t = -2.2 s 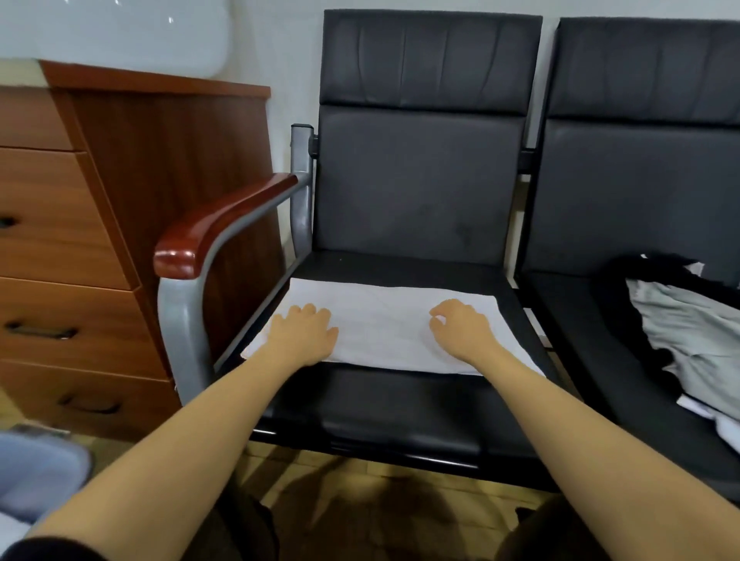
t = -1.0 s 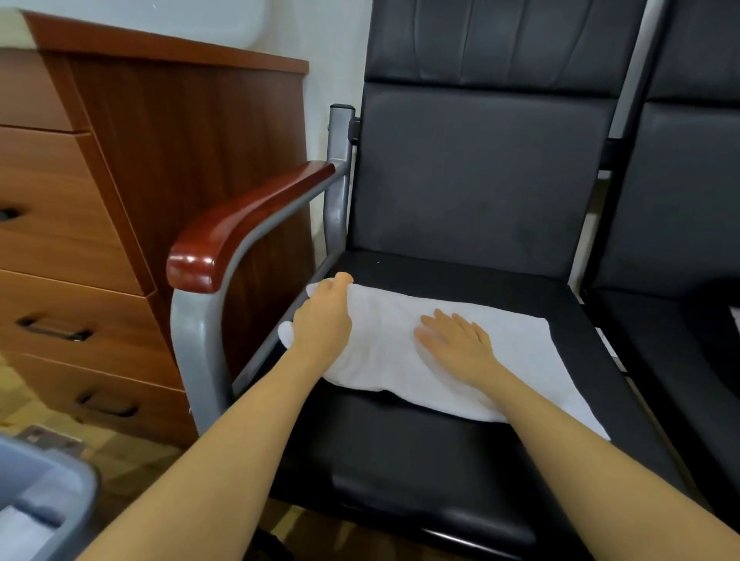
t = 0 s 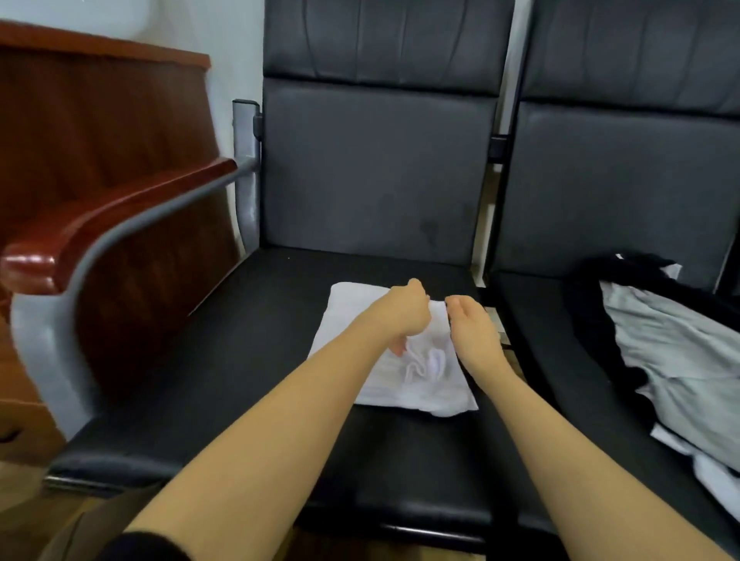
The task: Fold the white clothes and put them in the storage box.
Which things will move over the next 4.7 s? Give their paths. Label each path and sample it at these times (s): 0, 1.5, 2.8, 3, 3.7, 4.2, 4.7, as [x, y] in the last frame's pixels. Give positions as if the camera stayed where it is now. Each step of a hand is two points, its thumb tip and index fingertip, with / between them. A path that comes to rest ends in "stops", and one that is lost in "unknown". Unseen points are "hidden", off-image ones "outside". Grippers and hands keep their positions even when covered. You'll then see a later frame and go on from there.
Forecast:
white garment: [399, 359] [333, 329] [221, 305] [83, 303] outside outside outside
left hand: [412, 306]/[410, 296] [270, 306]/[260, 294] [101, 264]/[69, 234] outside outside outside outside
right hand: [453, 302]/[438, 308] [374, 301]/[385, 303] [208, 245]/[246, 238] [24, 232]/[84, 216] outside outside outside

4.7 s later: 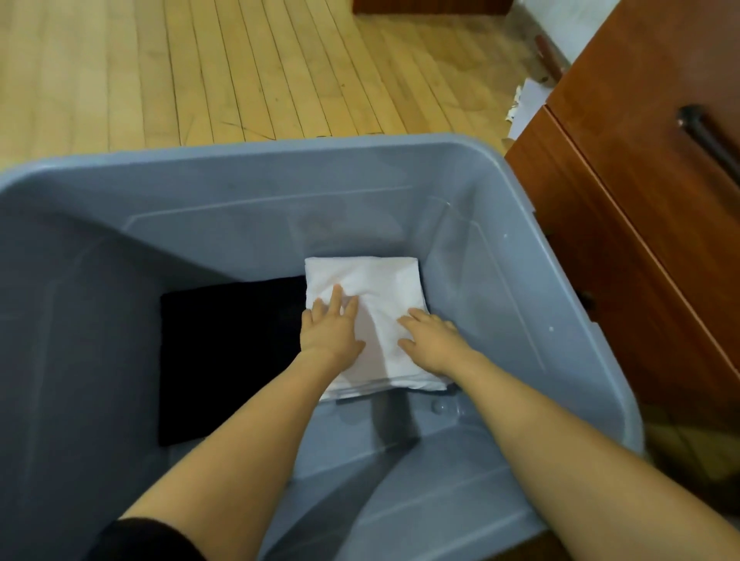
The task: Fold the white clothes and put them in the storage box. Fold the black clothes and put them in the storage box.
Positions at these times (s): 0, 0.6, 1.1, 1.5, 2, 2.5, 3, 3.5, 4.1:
left hand: [362, 339]/[352, 291] [507, 289]/[498, 327] unknown
right hand: [400, 334]/[399, 313] [612, 317]/[582, 302] unknown

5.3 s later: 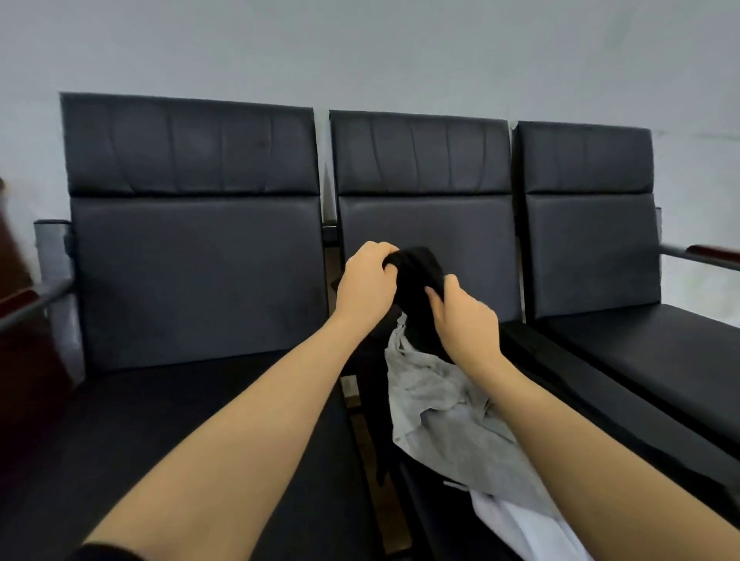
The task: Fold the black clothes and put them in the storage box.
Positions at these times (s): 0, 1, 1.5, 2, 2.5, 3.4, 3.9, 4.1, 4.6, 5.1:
black T-shirt: [414, 289] [190, 423] [180, 430] [161, 462] [147, 481] [158, 449] [170, 479] [176, 482] [168, 477] [91, 412]
left hand: [383, 257]/[395, 244] [113, 345]/[124, 310] [230, 446]/[229, 427] [137, 448]/[141, 423] [143, 483]/[162, 451] [105, 376]/[124, 371] [143, 447]/[131, 427] [156, 469]/[137, 460] [109, 455]/[124, 431] outside/[29, 294]
right hand: [428, 292]/[447, 302] [142, 347]/[158, 317] [248, 435]/[245, 406] [187, 454]/[180, 433] [155, 516]/[167, 488] [195, 358]/[201, 375] [224, 401]/[205, 387] [228, 393]/[209, 388] [239, 404]/[217, 379] [221, 289]/[197, 286]

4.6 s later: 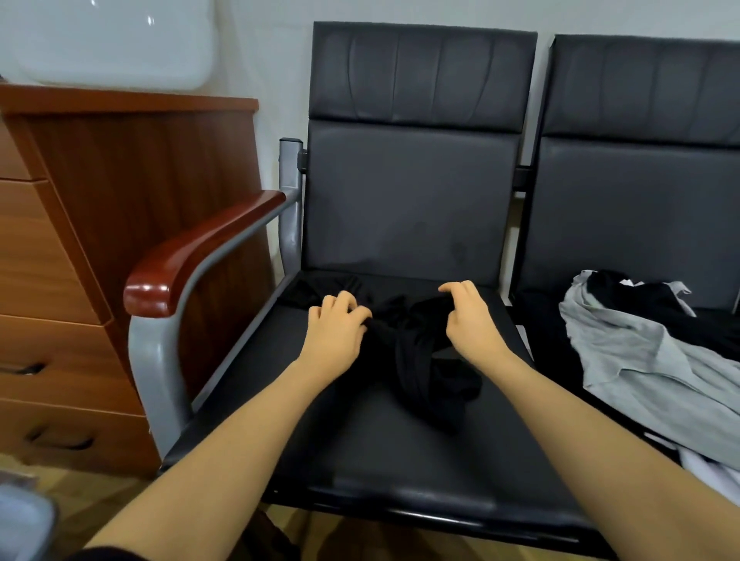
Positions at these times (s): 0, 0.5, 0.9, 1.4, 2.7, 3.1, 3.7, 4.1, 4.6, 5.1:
black T-shirt: [407, 349] [385, 284] [364, 307] [387, 346] [383, 337] [386, 331] [394, 327] [389, 331] [362, 303] [370, 265]
left hand: [367, 321]/[371, 309] [329, 205]/[353, 188] [383, 160]/[391, 149] [384, 277]/[377, 265] [360, 254]/[359, 247] [351, 241]/[354, 229] [318, 215]/[359, 185] [341, 218]/[344, 214] [301, 141]/[321, 136] [262, 38]/[295, 29]
right hand: [460, 311]/[440, 287] [488, 207]/[464, 201] [398, 201]/[411, 207] [428, 270]/[437, 276] [441, 253]/[443, 260] [447, 243]/[451, 252] [462, 229]/[465, 234] [448, 237]/[454, 242] [520, 186]/[487, 176] [590, 60]/[561, 27]

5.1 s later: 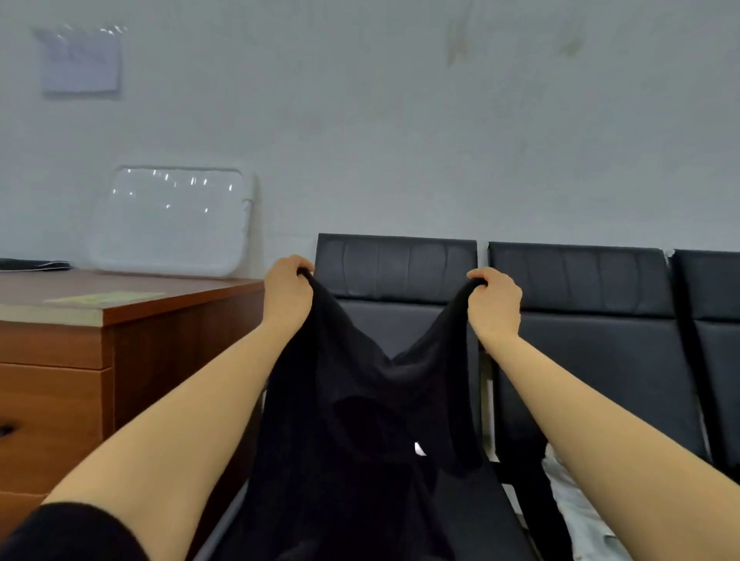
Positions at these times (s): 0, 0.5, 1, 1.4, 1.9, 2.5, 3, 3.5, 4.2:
black T-shirt: [358, 434] [343, 453] [353, 471] [353, 435] [367, 411] [382, 438] [384, 445] stops
left hand: [290, 278]/[310, 270] [304, 301]/[310, 310] [305, 339]/[324, 328] [306, 305]/[309, 296] [282, 267]/[288, 250] [289, 294]/[290, 305] [283, 315]/[291, 303] [303, 312]/[308, 299] [301, 315]/[292, 312]
right hand: [495, 292]/[474, 270] [486, 332]/[463, 315] [473, 357]/[452, 338] [468, 316]/[447, 299] [499, 280]/[478, 257] [507, 301]/[495, 303] [512, 315]/[500, 310] [504, 318]/[501, 316] [501, 317]/[504, 327]

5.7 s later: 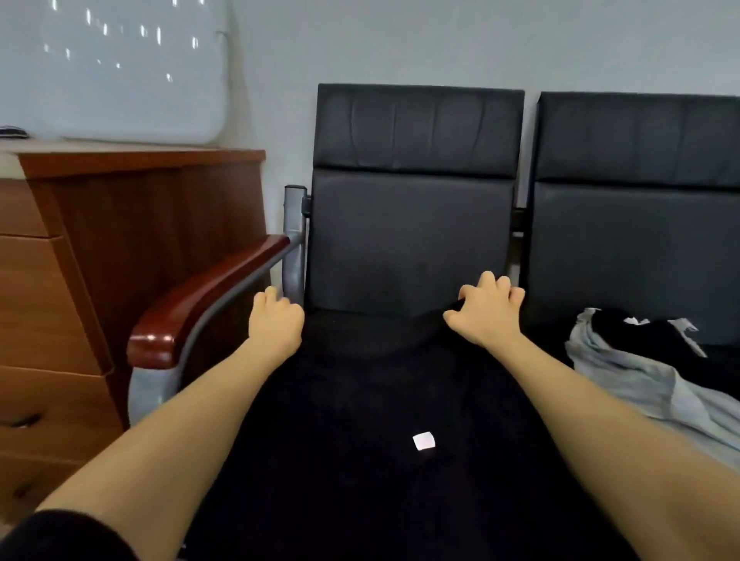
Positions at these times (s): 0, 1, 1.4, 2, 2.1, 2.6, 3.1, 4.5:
black T-shirt: [393, 434] [399, 389] [396, 413] [382, 400] [382, 400] [376, 398] [368, 407] [465, 413]
left hand: [290, 323]/[288, 319] [291, 309]/[315, 287] [275, 360]/[299, 358] [349, 415]/[335, 388] [349, 408]/[335, 384] [285, 380]/[262, 372] [294, 362]/[307, 337] [459, 391]/[448, 379]
right hand: [451, 307]/[462, 298] [472, 308]/[460, 299] [491, 365]/[480, 371] [406, 409]/[410, 386] [411, 402]/[415, 382] [399, 388]/[403, 363] [380, 385]/[382, 369] [497, 391]/[494, 385]

